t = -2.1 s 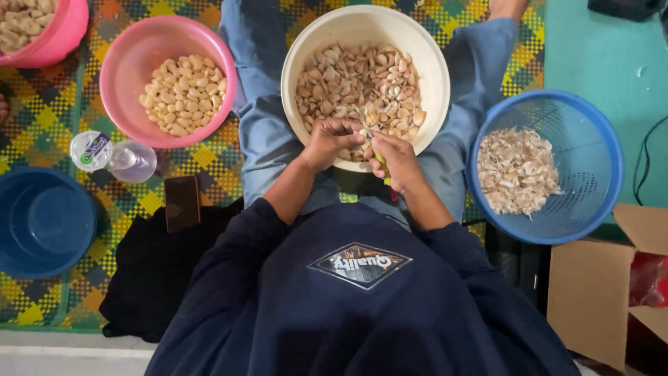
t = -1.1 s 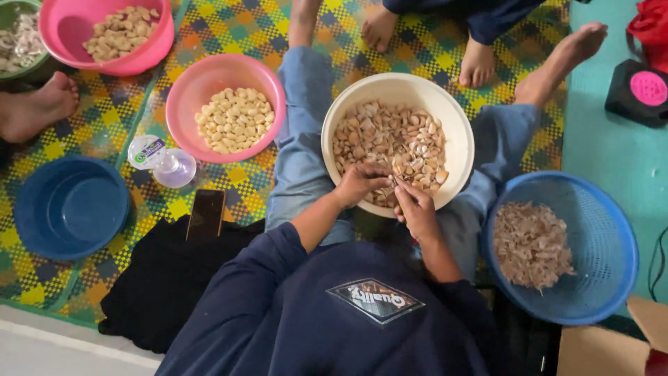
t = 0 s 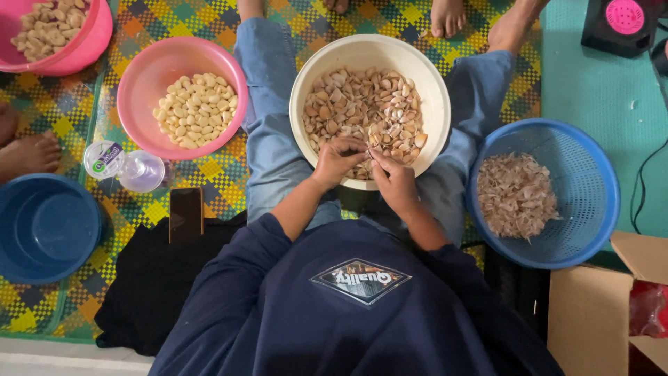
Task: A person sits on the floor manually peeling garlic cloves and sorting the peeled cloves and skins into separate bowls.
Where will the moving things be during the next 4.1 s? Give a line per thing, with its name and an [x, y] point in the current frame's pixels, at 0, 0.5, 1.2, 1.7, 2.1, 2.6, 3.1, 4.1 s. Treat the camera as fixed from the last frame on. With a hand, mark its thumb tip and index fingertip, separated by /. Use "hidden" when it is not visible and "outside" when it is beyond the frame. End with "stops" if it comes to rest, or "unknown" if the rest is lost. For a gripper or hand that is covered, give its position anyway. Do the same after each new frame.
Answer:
small knife with yellow-green and red handle: [381, 172] [386, 184] [382, 172] [381, 171] [382, 172] [383, 171] [390, 184] [398, 174]
left hand: [370, 157]/[367, 150] [371, 154]/[370, 146] [371, 155]/[367, 146] [370, 154]/[365, 148] [370, 154]/[365, 149] [373, 156]/[368, 147] [366, 153]/[363, 137] [321, 127]/[318, 117]
right hand: [374, 160]/[369, 146] [379, 158]/[378, 149] [371, 163]/[368, 149] [373, 163]/[370, 153] [372, 161]/[367, 149] [375, 160]/[370, 149] [381, 155]/[379, 146] [397, 144]/[398, 131]

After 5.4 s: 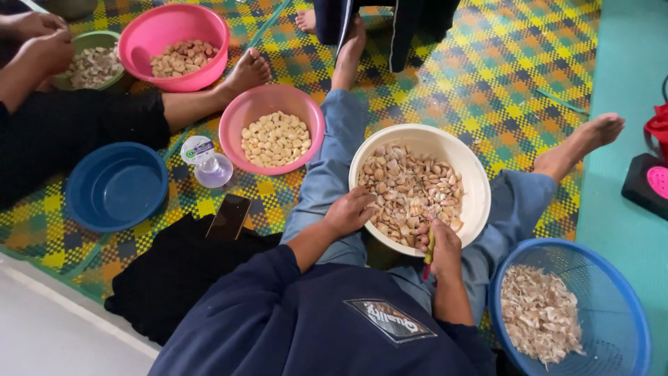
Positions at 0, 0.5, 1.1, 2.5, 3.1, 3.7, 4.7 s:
left hand: [376, 209]/[378, 196] [374, 211]/[377, 199] [375, 210]/[377, 198] [387, 214]/[392, 205] [384, 209]/[392, 207] [393, 185]/[394, 184] [436, 212]/[437, 189]
right hand: [435, 221]/[429, 217] [432, 221]/[427, 216] [433, 220]/[425, 219] [420, 228]/[421, 225] stops

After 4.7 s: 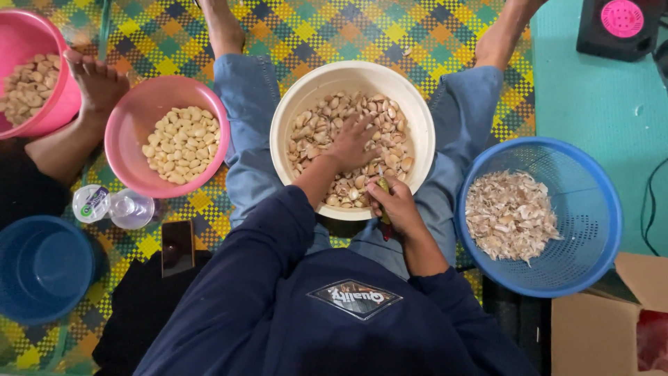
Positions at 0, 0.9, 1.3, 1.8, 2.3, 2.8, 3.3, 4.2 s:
small knife with yellow-green and red handle: [384, 201] [388, 199] [387, 198] [387, 200] [384, 206] [384, 208] [374, 205] [351, 222]
left hand: [385, 155]/[379, 128] [363, 181]/[366, 174] [326, 153]/[332, 142] [344, 136]/[344, 123] [342, 139]/[341, 130] [337, 139]/[337, 131] [336, 158]/[335, 152] [336, 171]/[335, 169]
right hand: [366, 184]/[366, 180] [374, 182]/[373, 183] [374, 180]/[372, 181] [371, 181]/[371, 183] [369, 187]/[368, 185] [369, 190]/[368, 187] [354, 202]/[359, 205] [341, 225]/[350, 221]

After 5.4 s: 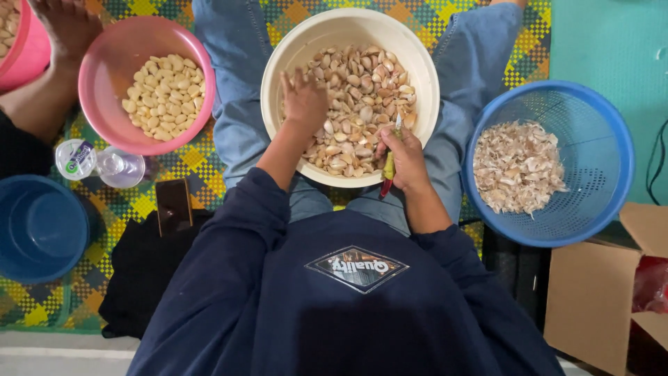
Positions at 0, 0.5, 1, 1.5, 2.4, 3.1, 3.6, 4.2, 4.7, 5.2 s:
garlic clove: hidden hidden hidden hidden hidden hidden hidden hidden [324, 74] [320, 105]
left hand: [320, 107]/[318, 105] [369, 121]/[375, 108] [321, 95]/[328, 93] [346, 99]/[345, 103] [352, 115]/[344, 97] [335, 119]/[337, 110] [315, 105]/[320, 91] [349, 100]/[347, 97] [326, 78]/[324, 70] [325, 105]/[319, 105]

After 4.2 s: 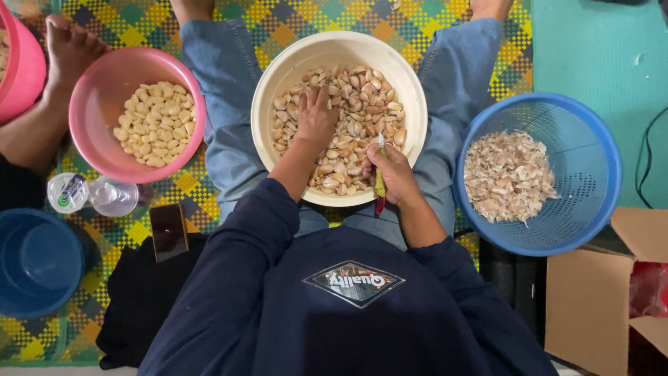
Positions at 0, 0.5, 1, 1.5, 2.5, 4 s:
small knife with yellow-green and red handle: [380, 179] [379, 178] [377, 178] [373, 179] [359, 203] [359, 211]
garlic clove: hidden [309, 95] [307, 126] [326, 149] [333, 184] [339, 199]
left hand: [337, 117]/[335, 115] [311, 100]/[309, 91] [312, 126]/[306, 126] [333, 159]/[323, 142] [339, 191]/[328, 189] [339, 205]/[334, 201]
right hand: [369, 149]/[366, 149] [368, 149]/[366, 149] [369, 145]/[365, 150] [374, 154]/[354, 144] [353, 198]/[342, 174] [353, 211]/[345, 186]

